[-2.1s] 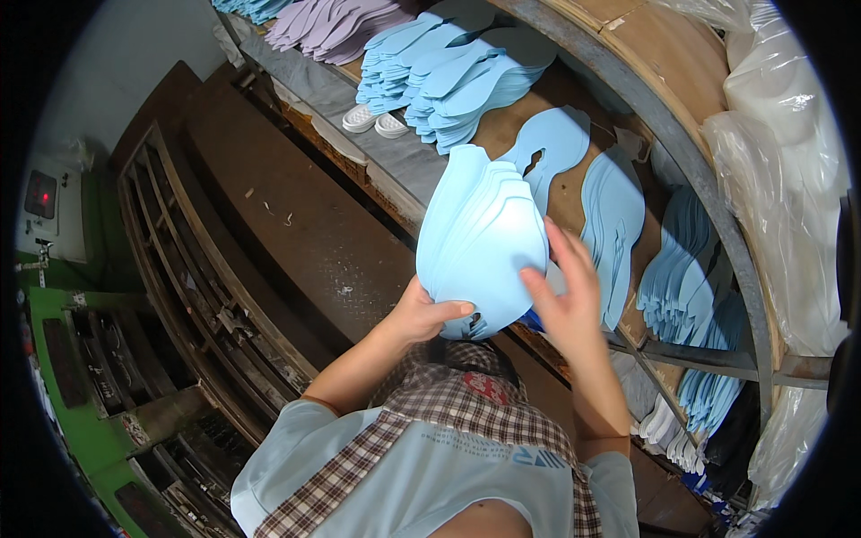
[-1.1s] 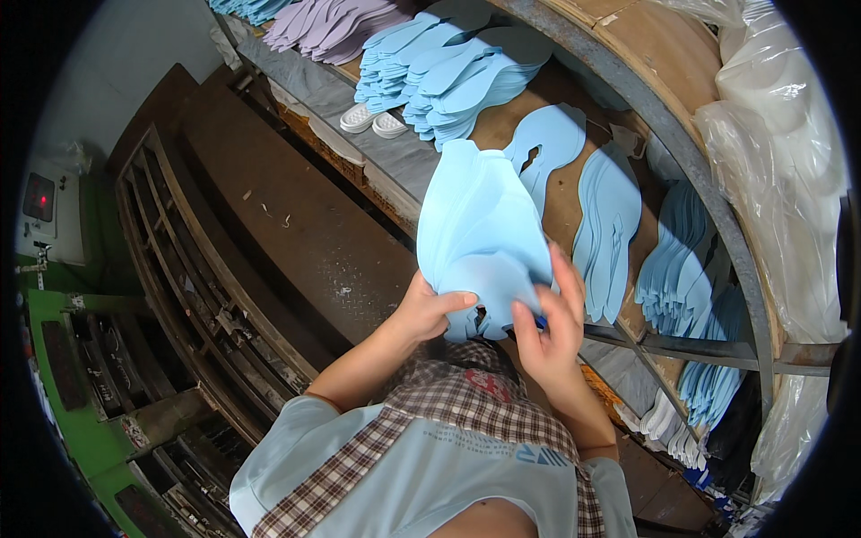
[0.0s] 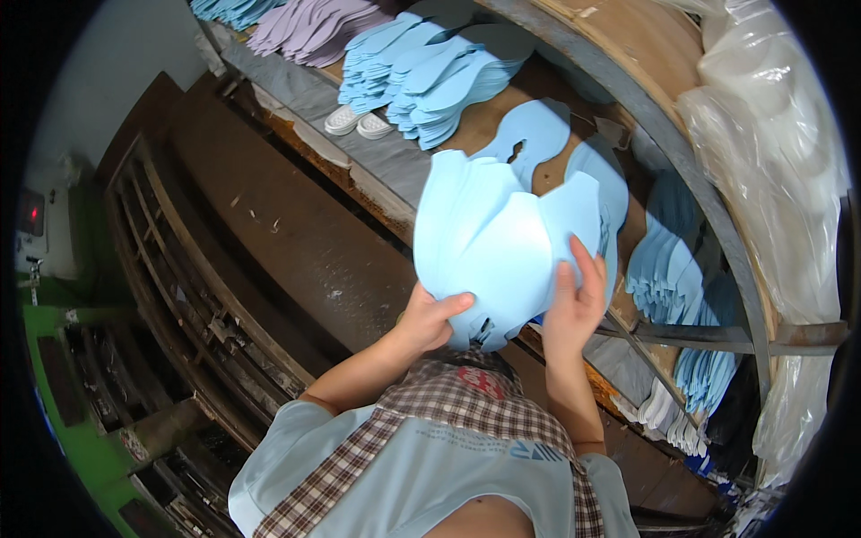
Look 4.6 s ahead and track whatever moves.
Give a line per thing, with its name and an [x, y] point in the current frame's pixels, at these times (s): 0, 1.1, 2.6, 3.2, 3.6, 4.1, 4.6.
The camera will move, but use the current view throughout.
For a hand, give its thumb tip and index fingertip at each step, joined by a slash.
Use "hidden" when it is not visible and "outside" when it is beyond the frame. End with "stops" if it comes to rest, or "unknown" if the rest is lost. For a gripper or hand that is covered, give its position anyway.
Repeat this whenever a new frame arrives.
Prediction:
fanned stack of light blue shoe uppers: [484, 253] [462, 236] [470, 240] [483, 244] [449, 233] [452, 236] [467, 234]
light blue shoe upper piece: hidden hidden hidden [569, 212] [597, 239] [593, 208] [587, 204]
left hand: [469, 296]/[468, 251] [456, 293]/[449, 243] [460, 293]/[455, 245] [475, 291]/[471, 247] [446, 272]/[441, 239] [444, 282]/[443, 244] [462, 285]/[457, 244]
right hand: [559, 266]/[569, 241] [533, 245]/[536, 211] [557, 279]/[526, 268] [572, 250]/[578, 227] [634, 246]/[639, 226] [619, 198]/[628, 183] [519, 282]/[533, 244]

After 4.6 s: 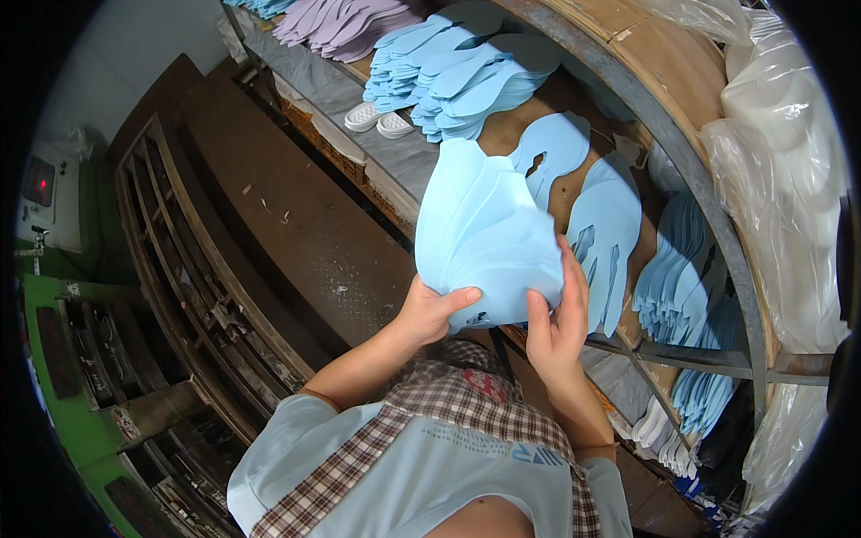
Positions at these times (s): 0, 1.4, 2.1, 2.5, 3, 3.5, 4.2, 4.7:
fanned stack of light blue shoe uppers: [486, 242] [503, 251] [410, 237] [411, 239] [438, 237] [439, 241] [462, 242] [503, 243]
light blue shoe upper piece: hidden [589, 234] [610, 231] [592, 221] [595, 218] [597, 214] [609, 230] [615, 221]
left hand: [476, 292]/[473, 250] [493, 302]/[489, 260] [422, 293]/[405, 254] [413, 283]/[399, 247] [434, 280]/[425, 244] [436, 284]/[425, 247] [453, 291]/[451, 256] [478, 300]/[481, 255]
right hand: [533, 293]/[550, 257] [582, 267]/[587, 247] [650, 219]/[649, 209] [601, 227]/[640, 208] [595, 231]/[618, 213] [606, 217]/[626, 191] [633, 236]/[625, 206] [539, 280]/[552, 246]

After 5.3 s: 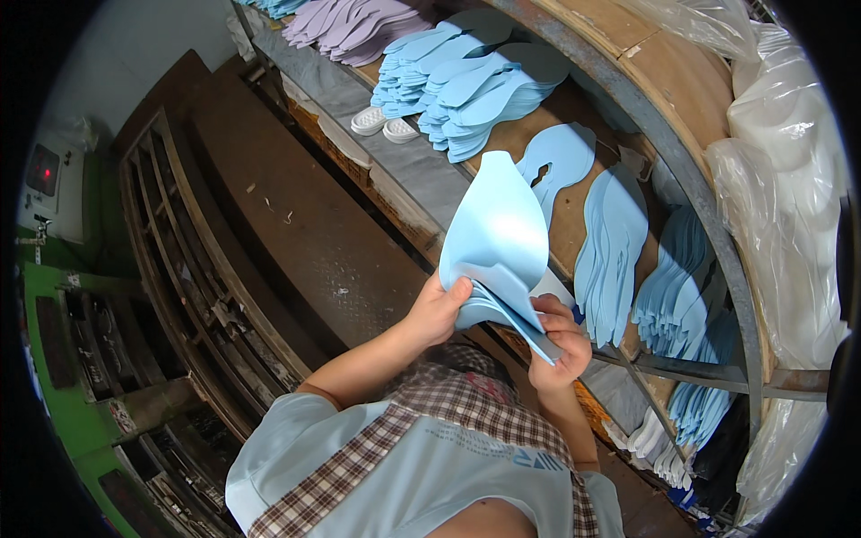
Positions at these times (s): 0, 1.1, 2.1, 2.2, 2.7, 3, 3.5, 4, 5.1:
fanned stack of light blue shoe uppers: [496, 256] [524, 276] [537, 278] [535, 278] [493, 246] [517, 237] [544, 204] [541, 200] [539, 177]
light blue shoe upper piece: hidden hidden [636, 238] [636, 238] [628, 241] [634, 230] [638, 230] [617, 231] [611, 242]
left hand: [462, 281]/[482, 260] [492, 324]/[496, 264] [496, 315]/[503, 282] [496, 313]/[501, 281] [465, 294]/[456, 255] [496, 252]/[488, 220] [525, 187]/[522, 170] [525, 179]/[520, 165] [539, 161]/[516, 141]
right hand: [527, 342]/[547, 335] [588, 283]/[575, 261] [655, 275]/[660, 258] [657, 275]/[662, 257] [665, 262]/[671, 246] [677, 242]/[683, 227] [690, 209]/[696, 206] [636, 224]/[642, 221] [542, 180]/[554, 190]

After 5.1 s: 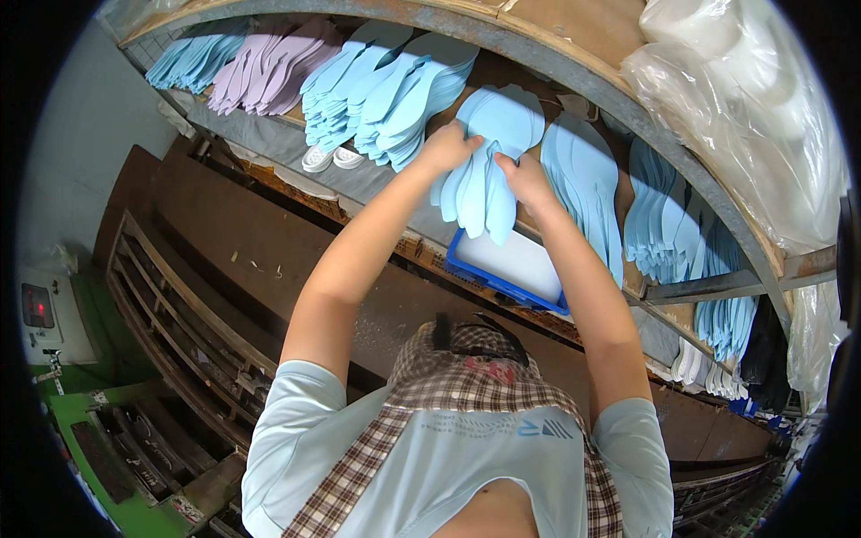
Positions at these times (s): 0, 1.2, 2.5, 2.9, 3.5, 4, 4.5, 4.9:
fanned stack of light blue shoe uppers: [488, 155] [504, 293] [683, 248] [684, 252] hidden hidden hidden hidden
thick stack of light blue shoe uppers: hidden hidden hidden hidden [670, 203] [691, 193] [692, 191] [690, 203]
left hand: [482, 139]/[456, 128] [465, 235]/[509, 240] [620, 333]/[622, 325] [604, 323]/[603, 316] [676, 218]/[658, 192] [693, 195]/[662, 173] [673, 158]/[666, 154] [678, 135]/[694, 140]
right hand: [491, 157]/[508, 162] [517, 361]/[534, 313] [702, 216]/[692, 212] [697, 219]/[690, 223] [688, 175]/[686, 184] [713, 204]/[704, 177] [721, 186]/[715, 162] [714, 183]/[705, 158]

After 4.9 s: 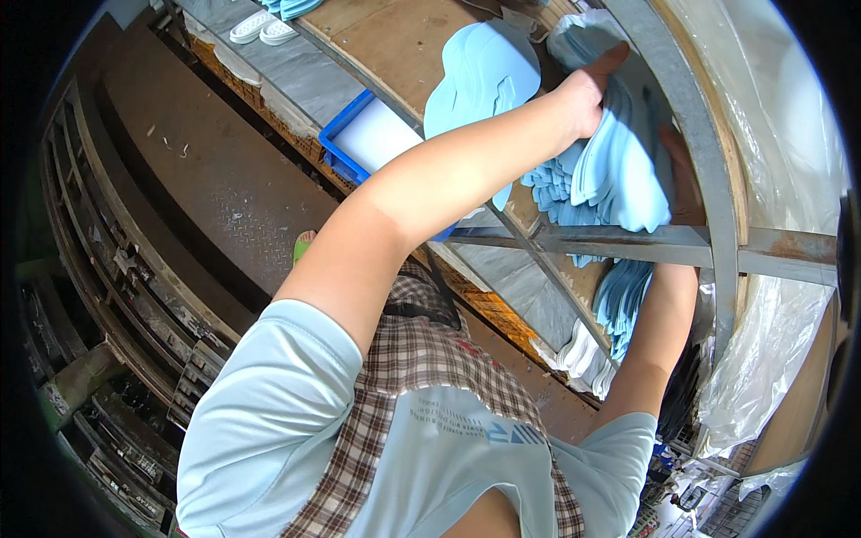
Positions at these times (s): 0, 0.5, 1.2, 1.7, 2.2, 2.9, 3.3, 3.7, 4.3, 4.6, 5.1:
thick stack of light blue shoe uppers: [624, 141] [454, 64] [330, 101] [340, 109] [358, 112] [363, 115] [363, 124] [371, 133] [372, 136] [374, 136] [357, 130]
left hand: [627, 55]/[648, 76] [438, 57]/[481, 45] [314, 179]/[359, 120] [318, 177]/[363, 126] [339, 178]/[375, 142] [331, 183]/[373, 143] [328, 201]/[382, 139] [333, 198]/[387, 141] [340, 192]/[390, 143] [341, 188]/[390, 139] [329, 197]/[372, 153]
right hand: [662, 130]/[658, 107] [667, 262]/[664, 253] [358, 125]/[367, 60] [350, 151]/[363, 134] [341, 186]/[351, 146] [336, 198]/[344, 164] [351, 156]/[390, 138] [377, 144]/[442, 97] [391, 140]/[453, 107] [396, 145]/[456, 108] [342, 207]/[337, 170]

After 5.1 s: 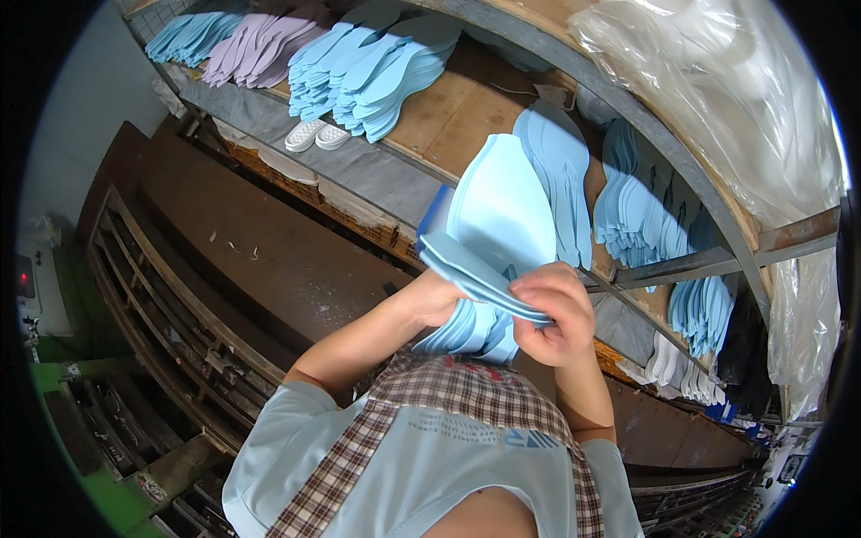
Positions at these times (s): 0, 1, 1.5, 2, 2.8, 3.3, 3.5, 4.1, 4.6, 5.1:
thick stack of light blue shoe uppers: [496, 249] [499, 251] [496, 260] [553, 234] [632, 189] stops
left hand: [486, 299]/[506, 261] [487, 308]/[510, 258] [470, 304]/[496, 261] [538, 222]/[545, 212] [628, 117]/[623, 124] [523, 148]/[512, 138] [512, 140]/[504, 142] [562, 157]/[527, 125] [556, 154]/[527, 124] [559, 152]/[536, 121]
right hand: [517, 309]/[524, 293] [521, 295]/[540, 272] [507, 339]/[510, 334] [542, 316]/[555, 263] [655, 316]/[655, 311] [656, 206]/[660, 207] [657, 208]/[656, 203] [681, 197]/[677, 192] [691, 195]/[687, 190] [695, 196]/[691, 192]

